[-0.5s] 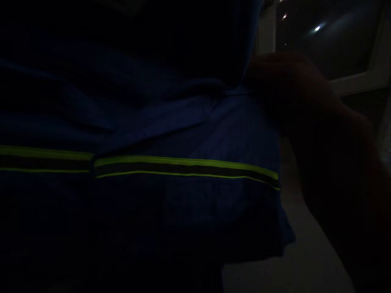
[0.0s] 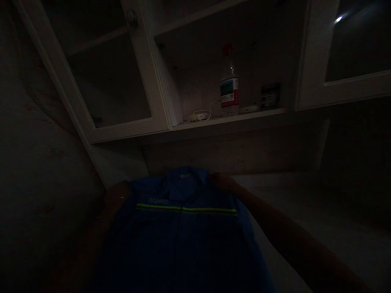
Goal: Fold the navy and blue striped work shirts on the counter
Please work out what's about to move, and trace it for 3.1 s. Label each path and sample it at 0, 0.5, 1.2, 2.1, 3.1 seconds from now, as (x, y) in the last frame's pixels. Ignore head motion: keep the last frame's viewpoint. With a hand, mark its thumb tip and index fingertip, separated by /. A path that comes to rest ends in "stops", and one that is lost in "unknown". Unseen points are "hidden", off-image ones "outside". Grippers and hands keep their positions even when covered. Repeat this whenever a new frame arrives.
blue work shirt with green stripe: (180, 252) (176, 226) (173, 248) (162, 275) (174, 213)
left hand: (133, 179)/(130, 186) (152, 174)/(148, 167) (156, 215)/(154, 207) (170, 278)/(173, 272) (194, 249)/(197, 254)
right hand: (208, 175)/(211, 180) (198, 173)/(202, 172) (227, 182)/(228, 175) outside (262, 236)/(260, 239)

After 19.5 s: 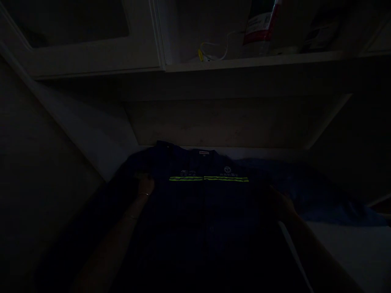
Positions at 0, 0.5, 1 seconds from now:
navy work shirt with green stripe: (205, 232) (201, 232) (193, 230)
left hand: (159, 176)/(158, 175) (144, 179)/(144, 184) (159, 179)/(160, 177)

